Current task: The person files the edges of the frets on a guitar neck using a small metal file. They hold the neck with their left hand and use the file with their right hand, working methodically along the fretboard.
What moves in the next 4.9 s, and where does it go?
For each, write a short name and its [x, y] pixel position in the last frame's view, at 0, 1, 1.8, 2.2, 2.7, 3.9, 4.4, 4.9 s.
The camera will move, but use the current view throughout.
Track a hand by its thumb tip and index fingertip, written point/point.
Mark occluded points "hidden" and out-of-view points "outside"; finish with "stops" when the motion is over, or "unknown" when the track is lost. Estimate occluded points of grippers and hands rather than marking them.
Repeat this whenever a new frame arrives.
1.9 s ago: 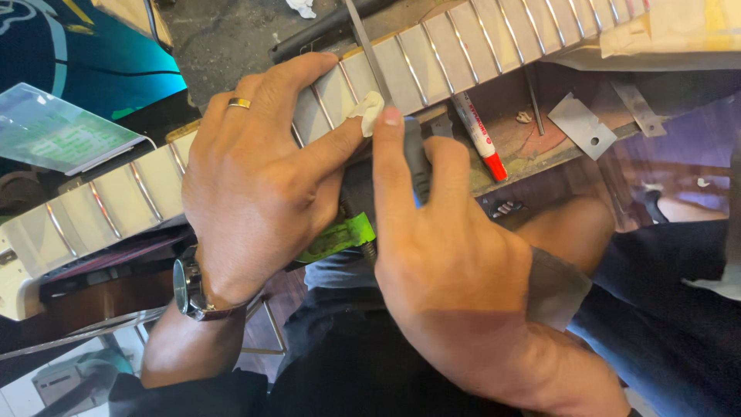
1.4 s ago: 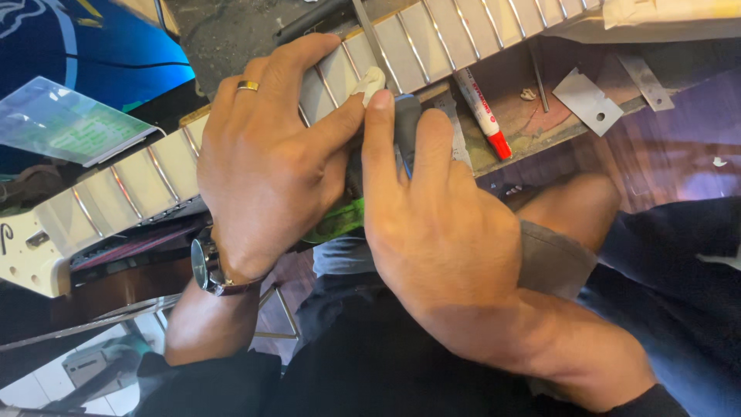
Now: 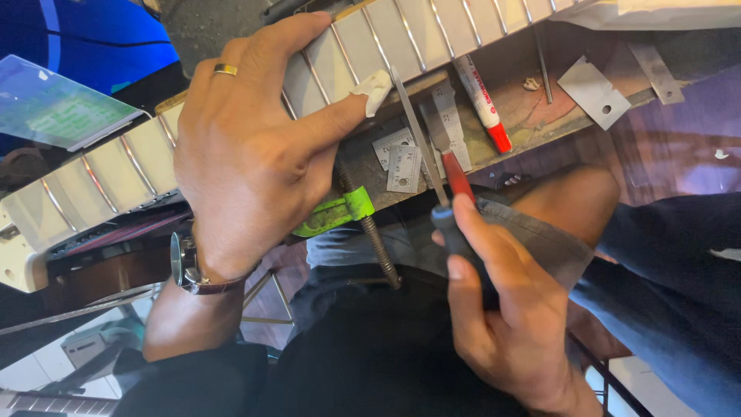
metal file with black and blue handle: [443, 203] [424, 161] [393, 80] [398, 80] [404, 86] [431, 188] [443, 205] [441, 211]
left hand: [332, 101]/[361, 104] [323, 102]/[365, 104] [341, 97]/[346, 87] [339, 94]/[342, 94] [339, 92]/[345, 93] [322, 102]/[358, 121] [306, 114]/[364, 111] [318, 89]/[361, 113]
right hand: [459, 261]/[463, 200] [442, 217]/[440, 155] [418, 144]/[415, 65] [432, 142]/[420, 68] [433, 148]/[425, 77] [451, 244]/[422, 201] [466, 257]/[436, 216] [450, 264]/[455, 219]

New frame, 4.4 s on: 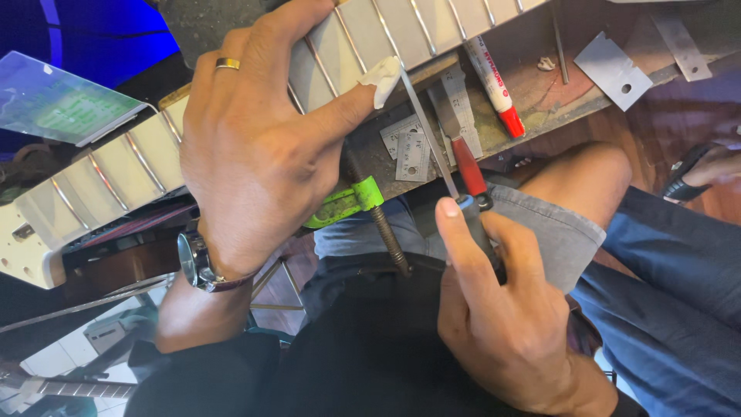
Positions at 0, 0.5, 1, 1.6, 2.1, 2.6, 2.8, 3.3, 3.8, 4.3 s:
metal file with black and blue handle: [455, 196] [454, 202] [448, 192] [453, 171] [448, 167] [459, 154] [459, 182] [455, 143] [427, 194] [410, 177]
left hand: [313, 106]/[372, 101] [325, 80]/[369, 103] [321, 83]/[375, 99] [314, 98]/[371, 102] [325, 81]/[375, 92] [331, 83]/[362, 96] [318, 96]/[369, 97] [353, 95]/[354, 63] [295, 108]/[331, 100] [265, 135]/[334, 98]
right hand: [480, 248]/[448, 207] [464, 256]/[468, 211] [470, 244]/[441, 203] [486, 227]/[480, 165] [473, 226]/[470, 166] [500, 204]/[483, 146] [493, 238]/[491, 182] [480, 207]/[485, 143] [447, 264]/[456, 199] [422, 242]/[421, 180]

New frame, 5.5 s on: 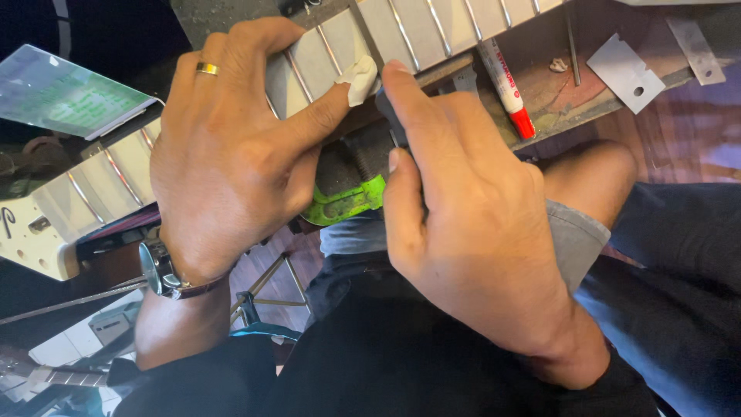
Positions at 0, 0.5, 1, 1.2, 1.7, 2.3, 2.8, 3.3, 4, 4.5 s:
metal file with black and blue handle: [386, 83] [392, 85] [414, 98] [442, 170] [439, 161] [401, 94] [398, 89] [432, 181] [422, 143] [429, 143]
left hand: [305, 116]/[340, 92] [310, 107]/[340, 82] [319, 96]/[338, 79] [326, 103]/[343, 71] [329, 102]/[345, 74] [325, 105]/[344, 68] [327, 108]/[343, 69] [305, 119]/[356, 113] [316, 98]/[348, 113] [312, 98]/[350, 105]
right hand: [408, 155]/[397, 66] [419, 152]/[413, 74] [445, 164]/[439, 82] [468, 234]/[466, 167] [471, 224]/[466, 154] [434, 170]/[414, 93] [430, 172]/[408, 90] [448, 239]/[453, 180] [443, 204]/[443, 140] [445, 206]/[452, 140]

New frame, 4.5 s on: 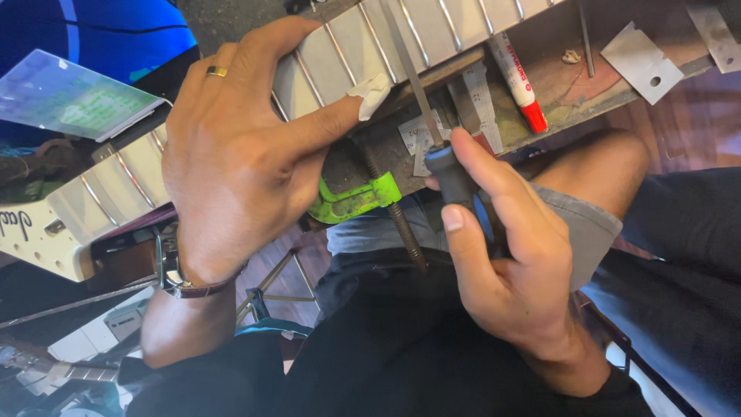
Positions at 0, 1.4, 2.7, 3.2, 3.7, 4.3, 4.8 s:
metal file with black and blue handle: [438, 142] [444, 191] [426, 141] [424, 144] [452, 203] [441, 191] [445, 189]
left hand: [319, 100]/[357, 106] [319, 108]/[366, 105] [315, 101]/[370, 98] [314, 104]/[365, 102] [302, 116]/[367, 110] [305, 121]/[363, 110] [315, 110]/[368, 102]
right hand: [455, 206]/[461, 139] [459, 251]/[467, 194] [445, 203]/[446, 136] [440, 204]/[444, 138] [465, 265]/[478, 206] [451, 244]/[458, 196] [458, 249]/[467, 187]

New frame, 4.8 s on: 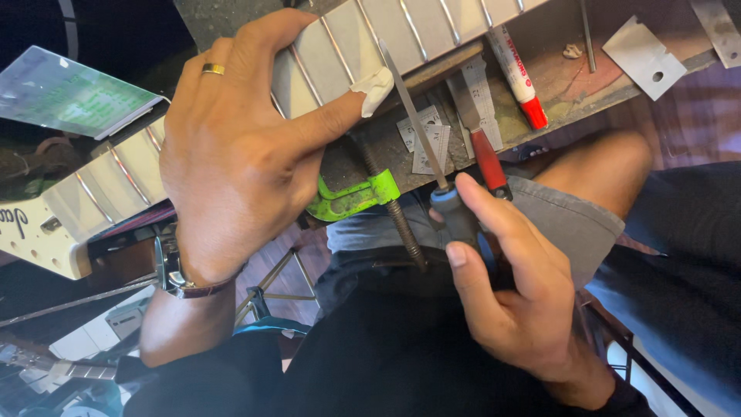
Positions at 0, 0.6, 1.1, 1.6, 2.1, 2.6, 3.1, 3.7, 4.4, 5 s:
metal file with black and blue handle: [443, 185] [432, 165] [422, 152] [417, 151] [412, 136] [443, 194] [438, 190] [439, 187] [392, 84] [404, 124]
left hand: [312, 104]/[365, 96] [303, 116]/[360, 98] [322, 98]/[351, 104] [300, 98]/[354, 88] [298, 115]/[347, 99] [303, 102]/[355, 90] [312, 99]/[351, 102] [296, 101]/[353, 94] [315, 101]/[353, 85] [303, 97]/[343, 97]
right hand: [456, 246]/[466, 183] [448, 223]/[447, 162] [433, 223]/[430, 163] [418, 201]/[404, 156] [437, 215]/[396, 141] [464, 256]/[447, 204] [457, 239]/[445, 203] [471, 251]/[444, 199] [423, 159]/[395, 81] [440, 197]/[386, 123]

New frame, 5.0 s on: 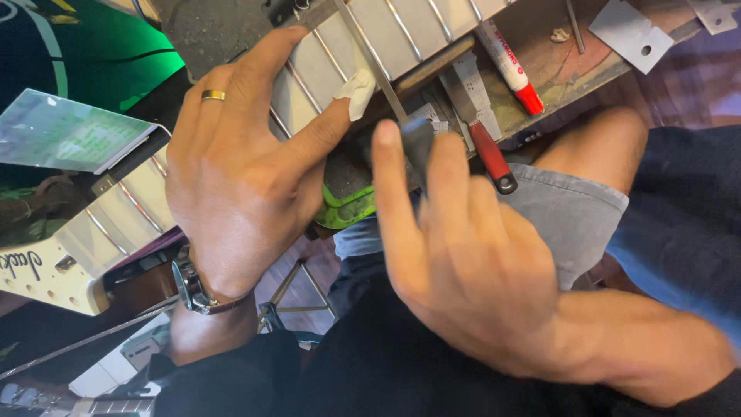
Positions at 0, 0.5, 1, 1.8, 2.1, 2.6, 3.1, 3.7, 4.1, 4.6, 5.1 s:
metal file with black and blue handle: [406, 124] [425, 165] [423, 163] [455, 198] [424, 157] [458, 199] [446, 182] [390, 78] [459, 200] [448, 184] [433, 156]
left hand: [303, 109]/[343, 105] [306, 117]/[345, 105] [309, 116]/[350, 109] [311, 120]/[354, 102] [305, 112]/[354, 106] [311, 119]/[353, 103] [306, 122]/[352, 102] [315, 114]/[347, 98] [317, 115]/[353, 97] [302, 117]/[346, 94] [305, 127]/[347, 95]
right hand: [451, 192]/[388, 125] [455, 237]/[411, 169] [444, 207]/[406, 174] [472, 239]/[449, 208] [448, 208]/[423, 168] [481, 247]/[472, 206] [466, 238]/[463, 183] [410, 161]/[400, 65] [475, 242]/[452, 216] [482, 236]/[455, 190] [459, 212]/[445, 155]

